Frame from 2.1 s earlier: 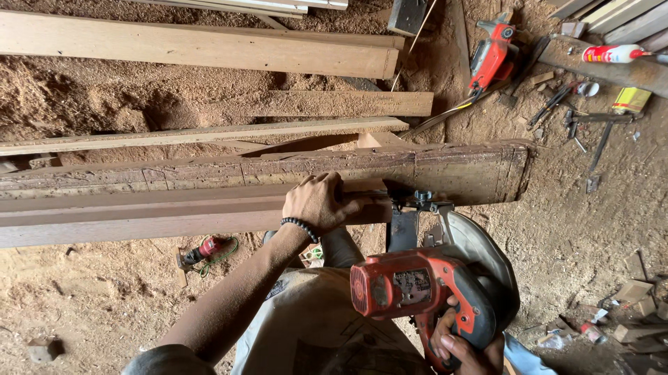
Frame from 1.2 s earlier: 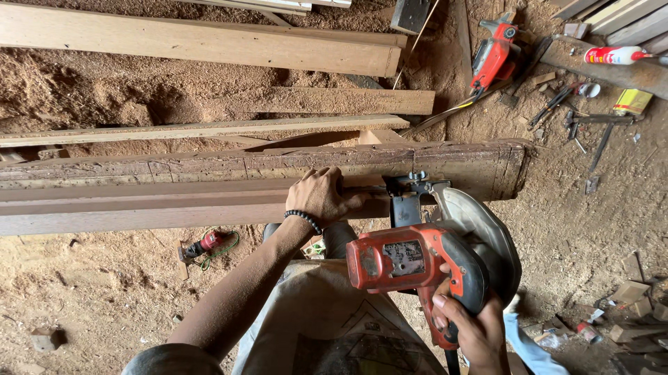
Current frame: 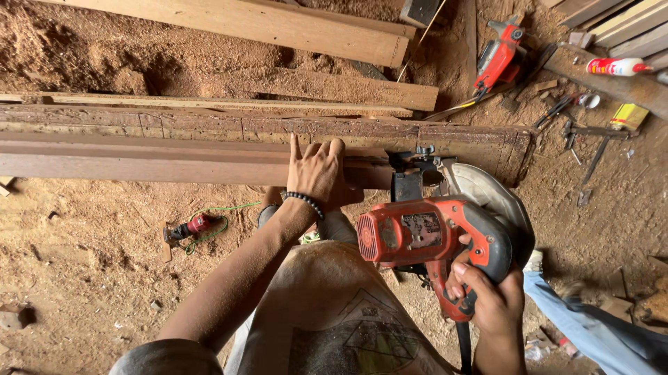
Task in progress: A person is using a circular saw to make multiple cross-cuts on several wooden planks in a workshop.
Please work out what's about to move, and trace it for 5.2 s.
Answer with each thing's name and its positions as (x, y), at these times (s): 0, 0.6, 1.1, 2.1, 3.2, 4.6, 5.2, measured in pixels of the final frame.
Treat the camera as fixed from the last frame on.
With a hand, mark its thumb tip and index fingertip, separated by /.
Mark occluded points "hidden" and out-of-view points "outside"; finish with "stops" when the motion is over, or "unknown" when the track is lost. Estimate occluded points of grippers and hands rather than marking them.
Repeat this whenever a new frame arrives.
red circular saw: (449, 229) (450, 293) (398, 266) (400, 252) (406, 184) (435, 327) (410, 306)
long pinkish plank with white edge: (193, 161) (180, 177) (186, 172) (176, 165) (158, 165) (148, 167) (156, 199)
left hand: (362, 198)/(337, 162) (332, 205)/(323, 164) (330, 235)/(326, 165) (328, 222)/(325, 165) (323, 166)/(315, 172) (234, 186)/(236, 152) (257, 216)/(252, 195)
right hand: (461, 270)/(462, 246) (467, 371)/(475, 332) (434, 332)/(430, 298) (442, 313)/(434, 297) (455, 235)/(447, 249) outside/(449, 345) (405, 346)/(413, 324)

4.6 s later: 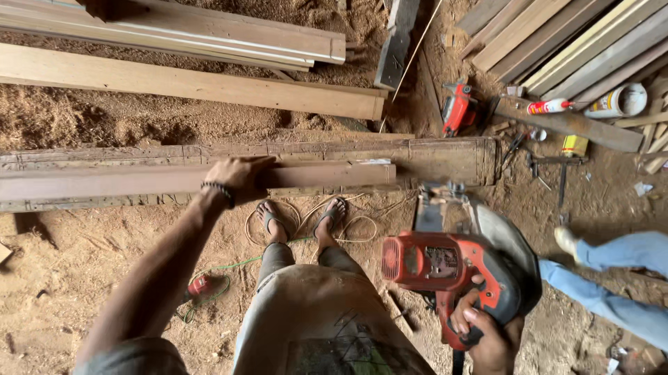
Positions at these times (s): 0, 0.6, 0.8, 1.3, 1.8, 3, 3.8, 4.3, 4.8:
red circular saw: (459, 262) (433, 275) (438, 272) (433, 260) (396, 248) (443, 264) (441, 214) (441, 210) (439, 198)
long pinkish plank with white edge: (193, 180) (199, 206) (202, 207) (186, 171) (166, 172) (201, 166) (248, 162) (253, 160) (248, 154)
left hand: (264, 195)/(264, 168) (282, 224)/(281, 198) (271, 223)/(281, 197) (264, 185)/(275, 157) (146, 197)/(126, 170) (162, 174)/(168, 160) (368, 212)/(369, 157) (372, 209)/(368, 155) (373, 196)/(368, 153)
right hand: (470, 309)/(475, 277) (437, 312)/(439, 292) (442, 307)/(445, 284) (432, 290)/(436, 295) (390, 284)/(399, 272) (448, 318)/(454, 287) (515, 255)/(474, 241) (516, 247)/(474, 240) (511, 232)/(475, 228)

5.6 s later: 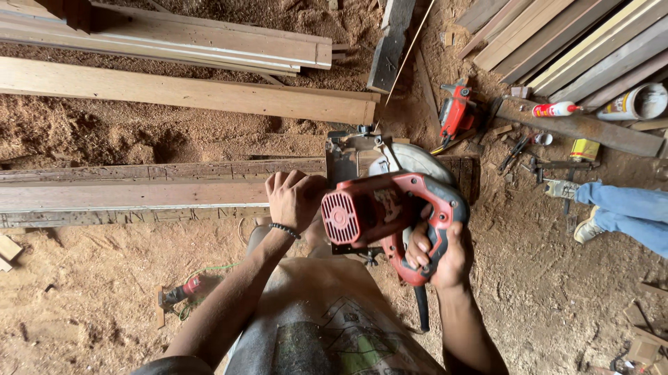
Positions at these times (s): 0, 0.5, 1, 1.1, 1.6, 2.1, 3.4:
red circular saw: (391, 203) (393, 172) (393, 174) (393, 173) (391, 239) (388, 300) (300, 289)
long pinkish plank with white edge: (177, 195) (176, 191) (174, 190) (170, 191) (160, 194) (171, 189) (118, 187)
left hand: (328, 200)/(321, 189) (324, 178)/(316, 183) (328, 174)/(316, 183) (329, 173)/(315, 183) (324, 169)/(312, 181) (187, 218)/(162, 174) (143, 176)/(140, 165)
right hand: (461, 231)/(425, 222) (468, 187)/(429, 215) (464, 183)/(429, 211) (460, 181)/(430, 210) (440, 276)/(422, 258) (386, 339)/(388, 325) (289, 295)/(288, 306)

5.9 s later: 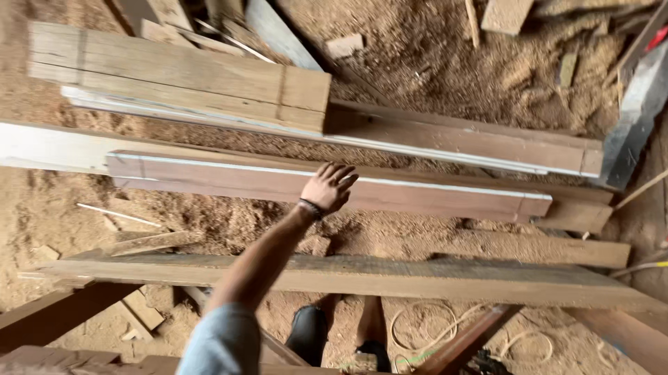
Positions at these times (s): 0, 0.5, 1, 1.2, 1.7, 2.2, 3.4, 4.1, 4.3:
short tan plank with scored lines: (179, 78) (184, 81) (332, 350) outside outside outside outside outside outside
left hand: (347, 198)/(355, 182) (258, 100)/(251, 76) outside/(422, 305) outside outside outside outside outside outside

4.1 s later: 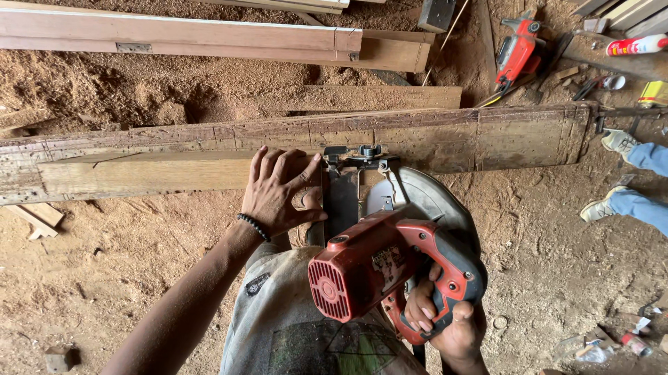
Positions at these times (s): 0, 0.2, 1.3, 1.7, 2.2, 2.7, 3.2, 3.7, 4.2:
red circular saw: (395, 252) (395, 251) (395, 232) (400, 218) (400, 175) (396, 163) (406, 164) (457, 283) (449, 280)
short tan plank with scored lines: (209, 173) (212, 169) (210, 163) (201, 161) (181, 174) (175, 194) (173, 200) (203, 204) (211, 200)
left hand: (327, 224)/(321, 164) (328, 222)/(321, 162) (328, 204)/(314, 160) (328, 192)/(314, 162) (323, 165)/(315, 165) (318, 152)/(307, 164) (290, 187)/(279, 166) (288, 201)/(296, 174) (244, 213)/(251, 161)
right hand: (456, 312)/(433, 290) (458, 312)/(432, 289) (463, 289)/(431, 268) (470, 273)/(436, 253) (491, 225)/(442, 241) (494, 180)/(445, 204) (461, 205)/(446, 228) (474, 349)/(476, 310) (462, 338)/(466, 305)

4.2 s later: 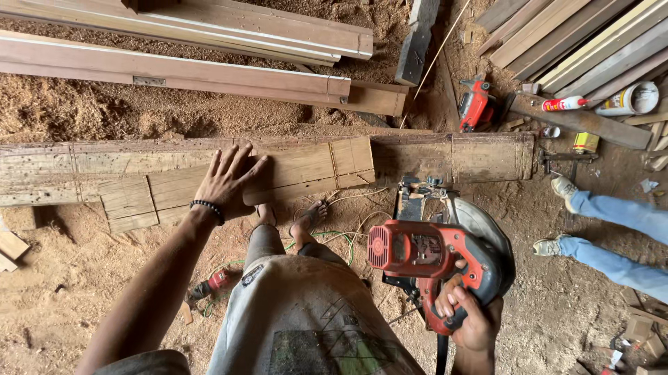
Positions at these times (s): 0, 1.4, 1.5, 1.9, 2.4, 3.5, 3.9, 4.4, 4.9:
red circular saw: (444, 250) (455, 161) (457, 161) (464, 159) (464, 156) (450, 154) (455, 154) stops
short tan plank with scored lines: (240, 183) (296, 173) stops
left hand: (254, 215)/(267, 163) (416, 179)/(417, 160) (426, 179)/(420, 122) (442, 234)/(512, 190) (452, 239)/(512, 187) (454, 226)/(512, 198) (452, 226)/(509, 199) (453, 226)/(507, 200) (472, 224)/(512, 199)
right hand: (459, 296)/(459, 271) (405, 230)/(415, 215) (446, 244)/(443, 231) (447, 231)/(437, 240) (466, 230)/(439, 239) (450, 233)/(446, 214) (453, 234)/(452, 213) (458, 233)/(459, 213) (455, 234)/(455, 232)

